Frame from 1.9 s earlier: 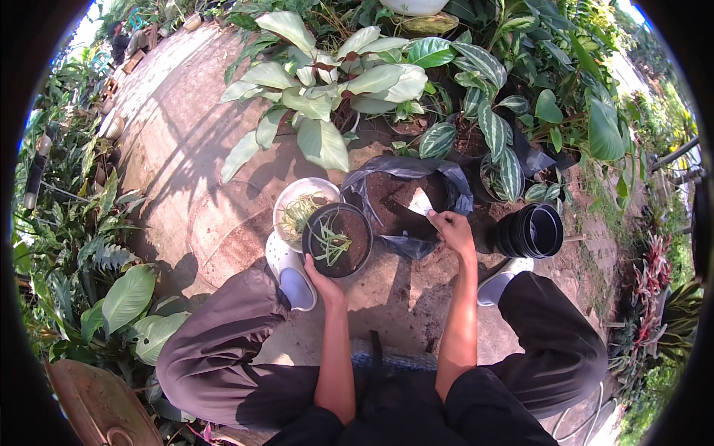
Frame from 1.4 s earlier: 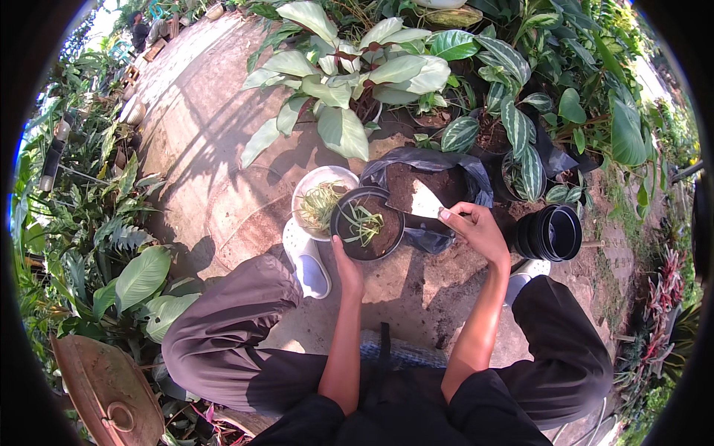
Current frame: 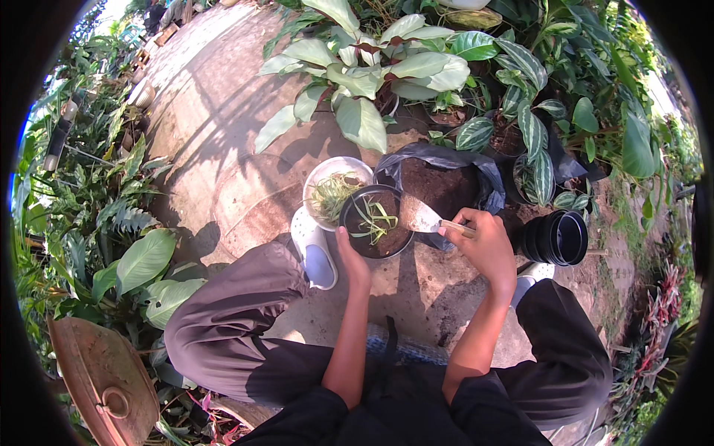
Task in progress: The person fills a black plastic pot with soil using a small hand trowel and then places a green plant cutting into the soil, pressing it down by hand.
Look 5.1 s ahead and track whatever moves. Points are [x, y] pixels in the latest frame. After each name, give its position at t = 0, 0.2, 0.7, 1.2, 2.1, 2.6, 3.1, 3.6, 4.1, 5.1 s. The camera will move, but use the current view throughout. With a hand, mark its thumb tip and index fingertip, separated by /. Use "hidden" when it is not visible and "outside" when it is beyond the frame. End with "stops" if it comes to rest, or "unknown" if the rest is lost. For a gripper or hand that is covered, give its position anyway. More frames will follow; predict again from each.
black plastic pot with soil and green cuttings: [377, 222] [379, 223] [375, 210] [390, 211] [386, 215] [392, 236] [394, 243] [398, 248] [398, 246] [404, 245]
small hand trowel with wooden handle: [433, 222] [439, 219] [471, 206] [463, 208] [461, 202] [452, 201] [438, 214] [435, 220] [450, 223] [439, 222]
left hand: [338, 231]/[345, 223] [345, 229]/[362, 219] [355, 229]/[358, 222] [370, 236]/[376, 216] [361, 234]/[367, 217] [351, 228]/[366, 220] [351, 227]/[369, 221] [358, 229]/[374, 225] [361, 228]/[378, 224] [364, 228]/[382, 226]
right hand: [445, 232]/[458, 230] [452, 227]/[465, 232] [483, 211]/[491, 223] [471, 214]/[478, 214] [469, 211]/[468, 206] [467, 212]/[467, 204] [449, 232]/[454, 212] [449, 237]/[452, 216] [466, 241]/[469, 219] [455, 242]/[459, 223]

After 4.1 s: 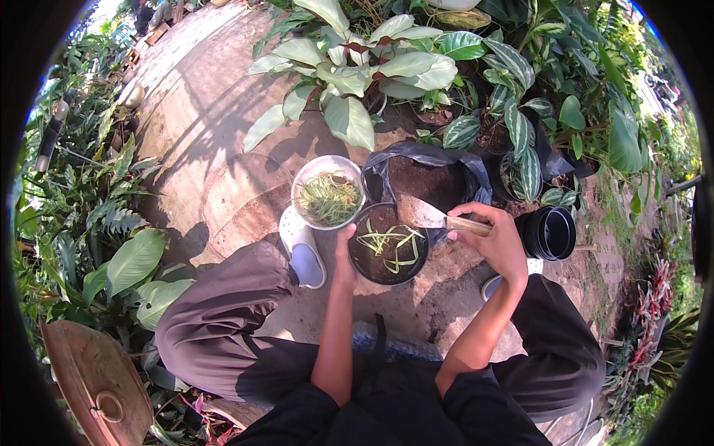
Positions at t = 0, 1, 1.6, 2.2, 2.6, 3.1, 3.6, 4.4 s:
black plastic pot with soil and green cuttings: [387, 243] [393, 242] [383, 234] [365, 224] [370, 210] [365, 206] [353, 209] [353, 205]
small hand trowel with wooden handle: [438, 219] [427, 218] [424, 209] [425, 207] [433, 197] [436, 186] [452, 187] [440, 210]
left hand: [349, 225]/[366, 222] [352, 225]/[371, 223] [341, 225]/[362, 216] [324, 229]/[342, 216] [338, 226]/[350, 209] [353, 238]/[359, 212] [321, 226]/[343, 207] [350, 240]/[359, 216]
right hand: [454, 237]/[457, 215] [444, 237]/[448, 219] [441, 230]/[446, 209] [441, 226]/[447, 208] [450, 218]/[457, 200] [452, 208]/[457, 191] [464, 207]/[465, 205] [442, 215]/[444, 214]

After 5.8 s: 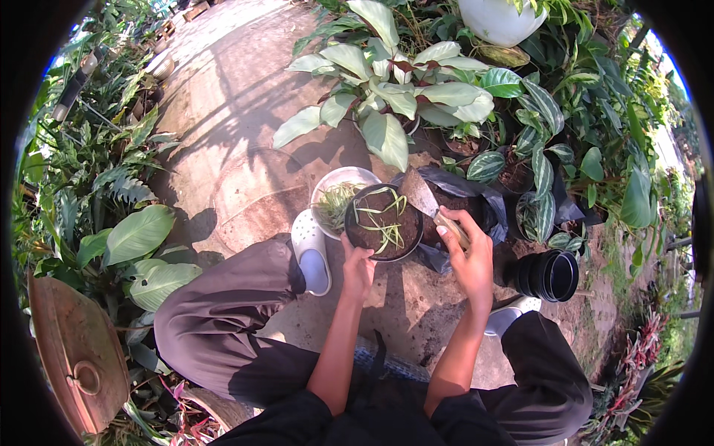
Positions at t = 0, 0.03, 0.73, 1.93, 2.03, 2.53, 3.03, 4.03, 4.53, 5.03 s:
black plastic pot with soil and green cuttings: [384, 223] [384, 223] [396, 233] [397, 238] [398, 238] [387, 230] stops
small hand trowel with wooden handle: [431, 207] [431, 208] [430, 221] [439, 224] [444, 223] [446, 242] [430, 239] [427, 236] [441, 223] [433, 217]
left hand: [370, 252]/[355, 222] [370, 252]/[356, 222] [374, 254]/[361, 223] [369, 244]/[368, 227] [369, 240]/[373, 227] [362, 240]/[366, 227] [364, 241]/[366, 227] [359, 239]/[372, 226] [361, 239]/[372, 226] [367, 245]/[365, 222]
right hand: [445, 229]/[448, 215] [446, 229]/[448, 215] [445, 239]/[444, 227] [456, 241]/[454, 226] [460, 240]/[459, 224] [460, 250]/[461, 241] [442, 248]/[443, 239] [447, 255]/[445, 236] [455, 243]/[457, 224] [444, 237]/[446, 222]

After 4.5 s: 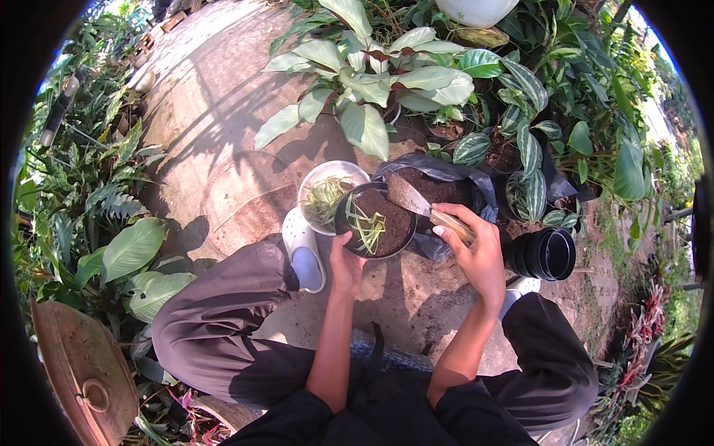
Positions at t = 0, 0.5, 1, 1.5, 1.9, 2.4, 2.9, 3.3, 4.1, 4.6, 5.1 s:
black plastic pot with soil and green cuttings: [376, 221] [380, 222] [380, 226] [375, 220] [377, 221] [379, 221] [383, 224] [377, 223] [386, 269] [376, 270] [387, 265]
small hand trowel with wooden handle: [425, 209] [416, 203] [401, 208] [439, 219] [412, 227] [415, 241] [401, 241] [433, 240] [453, 228] stops
left hand: [348, 232]/[359, 219] [354, 238]/[352, 215] [354, 240]/[356, 220] [348, 234]/[357, 223] [349, 232]/[355, 221] [349, 231]/[356, 219] [345, 229]/[356, 218] [341, 231]/[352, 217] [362, 256]/[372, 254] [354, 256]/[356, 253] [388, 255]/[373, 243]
right hand: [440, 229]/[441, 209] [429, 223]/[430, 207] [416, 227]/[418, 209] [454, 237]/[455, 222] [429, 246]/[429, 224] [438, 259]/[433, 236] [422, 260]/[417, 237] [452, 259]/[449, 238] [459, 239]/[460, 222] [463, 240]/[462, 223] [467, 242]/[464, 225]

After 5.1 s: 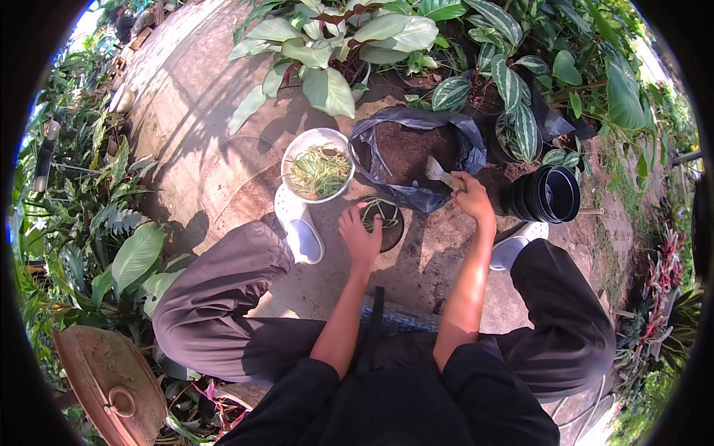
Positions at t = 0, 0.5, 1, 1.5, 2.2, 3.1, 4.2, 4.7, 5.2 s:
small hand trowel with wooden handle: [444, 176] [440, 176] [443, 173] [432, 169] [432, 169] [432, 169] [440, 180] [417, 172] [413, 174]
black plastic pot: [558, 194] [558, 194] [558, 194] [558, 194] [555, 190] [525, 180] [354, 171] [360, 174] [358, 176]
left hand: [377, 215]/[360, 205] [386, 228]/[381, 215] [355, 209]/[348, 202] [491, 164]/[494, 156] [542, 189]/[536, 169] [498, 172]/[488, 165] [336, 193]/[337, 190] [341, 194]/[342, 194] [341, 195]/[341, 196]
right hand: [458, 190]/[453, 172] [455, 189]/[449, 171] [453, 174]/[458, 169] [571, 189]/[569, 186] [561, 210]/[567, 210] [552, 198]/[557, 182] [449, 190]/[453, 183] [417, 176]/[426, 173] [412, 182]/[424, 177]

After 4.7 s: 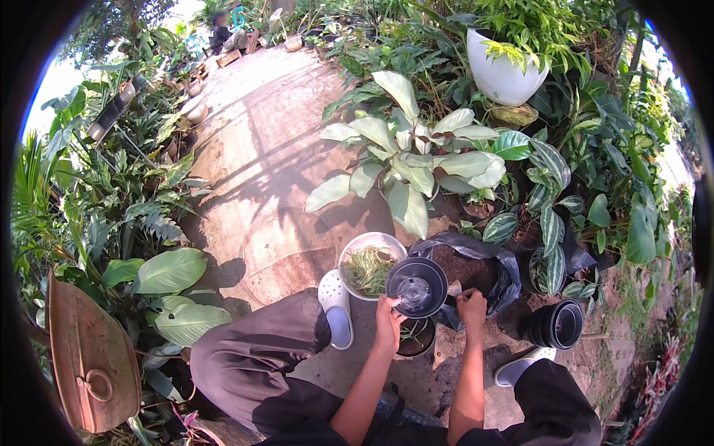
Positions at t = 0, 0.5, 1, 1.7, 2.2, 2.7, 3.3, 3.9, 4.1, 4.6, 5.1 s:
small hand trowel with wooden handle: [459, 293] [455, 295] [453, 296] [454, 287] [457, 288] [475, 287] [474, 282] [486, 292] [485, 291] [492, 288] [470, 301]
black plastic pot: [416, 287] [414, 288] [413, 290] [415, 291] [408, 291] [412, 280] [424, 281] [463, 277] [456, 280] [428, 278] [422, 276]
left hand: [395, 299]/[394, 298] [394, 299]/[393, 299] [393, 299]/[392, 298] [396, 301]/[393, 300] [389, 300]/[392, 295] [390, 290]/[398, 292] [407, 295]/[403, 301] [445, 283]/[436, 286] [437, 287]/[431, 290] [410, 290]/[408, 288] [402, 287]/[402, 290]
right hand: [457, 297]/[465, 295] [452, 301]/[462, 299] [453, 302]/[461, 300] [449, 290]/[457, 290] [453, 289]/[459, 289] [473, 290]/[477, 287] [475, 290]/[479, 284] [487, 297]/[495, 290] [489, 299]/[498, 288] [503, 292]/[503, 287] [500, 291]/[500, 306]

